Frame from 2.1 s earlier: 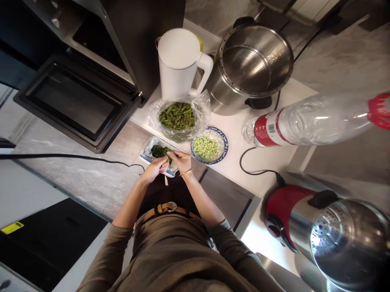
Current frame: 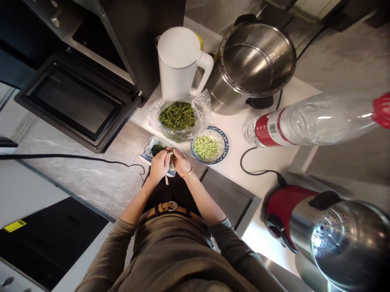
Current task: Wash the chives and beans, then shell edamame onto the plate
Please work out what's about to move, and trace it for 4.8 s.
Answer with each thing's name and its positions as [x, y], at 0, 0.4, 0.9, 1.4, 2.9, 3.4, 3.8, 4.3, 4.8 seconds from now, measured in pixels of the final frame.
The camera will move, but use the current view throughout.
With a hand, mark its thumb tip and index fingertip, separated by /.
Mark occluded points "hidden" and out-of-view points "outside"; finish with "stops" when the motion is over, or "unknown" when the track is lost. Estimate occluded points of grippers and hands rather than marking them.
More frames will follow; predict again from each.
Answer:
left hand: [169, 154]/[169, 159] [166, 156]/[165, 161] [164, 156]/[163, 160] [163, 155]/[162, 159] [162, 155]/[163, 155] [161, 154]/[166, 151] [172, 158]/[171, 157] [168, 157]/[167, 159] [167, 135]/[172, 132]
right hand: [172, 149]/[169, 150] [169, 151]/[166, 150] [169, 154]/[169, 151] [169, 152]/[169, 151] [173, 154]/[169, 152] [174, 151]/[171, 155] [173, 155]/[170, 160] [171, 156]/[168, 160] [210, 144]/[203, 140]

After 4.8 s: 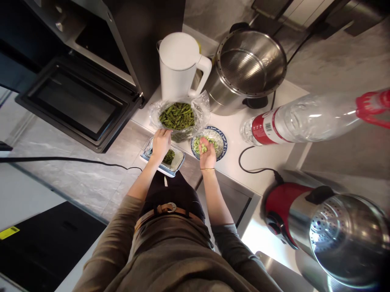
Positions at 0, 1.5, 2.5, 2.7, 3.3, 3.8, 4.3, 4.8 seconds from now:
green edamame pod: hidden [179, 149] [176, 152] [175, 152] [173, 157] [171, 157] [164, 156] [173, 153]
left hand: [168, 134]/[172, 131] [179, 152]/[175, 155] [177, 159]/[175, 166] [175, 159]/[174, 166] [172, 160]/[171, 165] [169, 157]/[164, 165] [164, 155]/[159, 160] [173, 152]/[171, 159]
right hand: [210, 143]/[204, 139] [184, 145]/[180, 145] [179, 149]/[174, 150] [177, 148]/[174, 150] unknown

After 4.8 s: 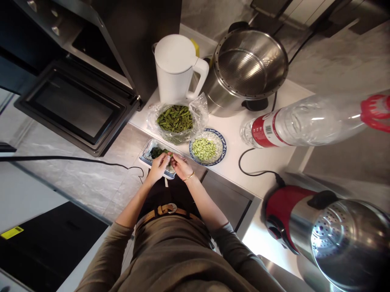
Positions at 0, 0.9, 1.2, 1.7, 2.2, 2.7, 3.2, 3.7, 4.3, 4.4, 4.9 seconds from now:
green edamame pod: [170, 157] [166, 156] [164, 154] [167, 159] [165, 158] [162, 158] hidden hidden hidden hidden hidden
left hand: [170, 156]/[168, 163] [164, 159]/[164, 162] [162, 157]/[161, 164] [166, 161]/[164, 166] [162, 158]/[163, 164] [160, 159]/[159, 163] [161, 157]/[159, 158] [174, 128]/[174, 125] [170, 125]/[168, 125] [170, 129]/[169, 129] [165, 124]/[168, 120]
right hand: [172, 154]/[170, 154] [168, 157]/[165, 154] [170, 156]/[166, 154] [168, 158]/[169, 161] [166, 160]/[165, 157] [170, 161]/[166, 157] [203, 147]/[200, 143] [187, 145]/[187, 140] [177, 142]/[182, 135] [177, 143]/[179, 137] [172, 145]/[173, 141]

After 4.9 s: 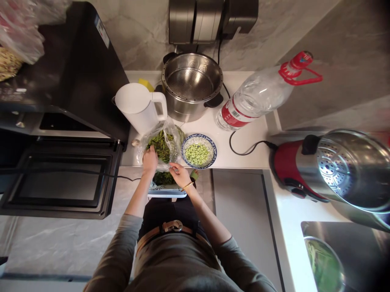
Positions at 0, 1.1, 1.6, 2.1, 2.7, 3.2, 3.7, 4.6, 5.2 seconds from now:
green edamame pod: hidden [173, 165] [179, 168] [176, 170] [173, 171] [173, 175] [164, 177] [173, 169] [174, 170]
left hand: [153, 153]/[154, 149] [172, 168]/[173, 165] [177, 172]/[177, 175] [174, 169]/[173, 181] [172, 175]/[171, 182] [169, 176]/[170, 181] [163, 176]/[160, 182] [171, 172]/[172, 176] [171, 173]/[173, 175]
right hand: [169, 169]/[167, 164] [176, 160]/[171, 161] [181, 164]/[175, 165] unknown

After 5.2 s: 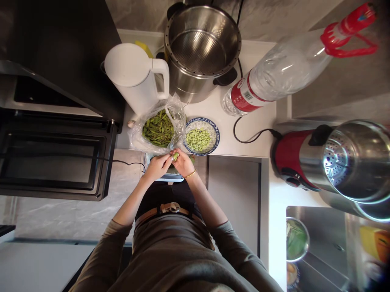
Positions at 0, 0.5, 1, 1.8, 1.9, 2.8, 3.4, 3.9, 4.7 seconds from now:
green edamame pod: [174, 156] [171, 156] [168, 153] [165, 161] hidden hidden hidden hidden hidden
green edamame pod: hidden hidden hidden hidden hidden [172, 152] [173, 159] [172, 158] [169, 161]
left hand: [170, 158]/[172, 160] [168, 154]/[169, 163] [165, 155]/[166, 160] [166, 161]/[166, 163] [165, 153]/[164, 155] [171, 153]/[173, 149] [173, 161]/[172, 166] [173, 164]/[170, 171] [168, 163]/[164, 172]
right hand: [177, 148]/[175, 152] [171, 152]/[171, 153] [169, 155]/[168, 152] [188, 148]/[184, 146] [187, 149]/[185, 147] [173, 151]/[173, 151] [176, 154]/[173, 155] [174, 154]/[170, 154] [171, 158]/[170, 160]

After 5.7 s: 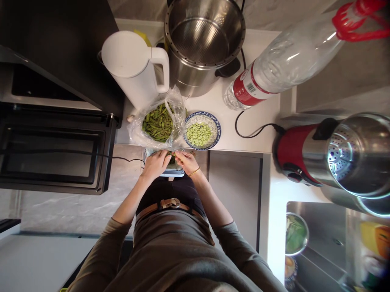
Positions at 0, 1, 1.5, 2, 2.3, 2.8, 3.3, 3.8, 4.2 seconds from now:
left hand: [169, 157]/[170, 154] [168, 153]/[176, 154] [168, 156]/[178, 153] [168, 155]/[177, 155] [166, 152]/[174, 154] [163, 153]/[168, 152] [163, 144]/[166, 142] [149, 121]/[148, 117] [174, 148]/[176, 143]
right hand: [176, 152]/[174, 155] [171, 153]/[168, 159] [172, 156]/[170, 158] [168, 157]/[165, 156] [168, 156]/[165, 155] [190, 142]/[182, 141] [202, 135]/[197, 128] [180, 145]/[177, 139] [177, 141]/[174, 140]

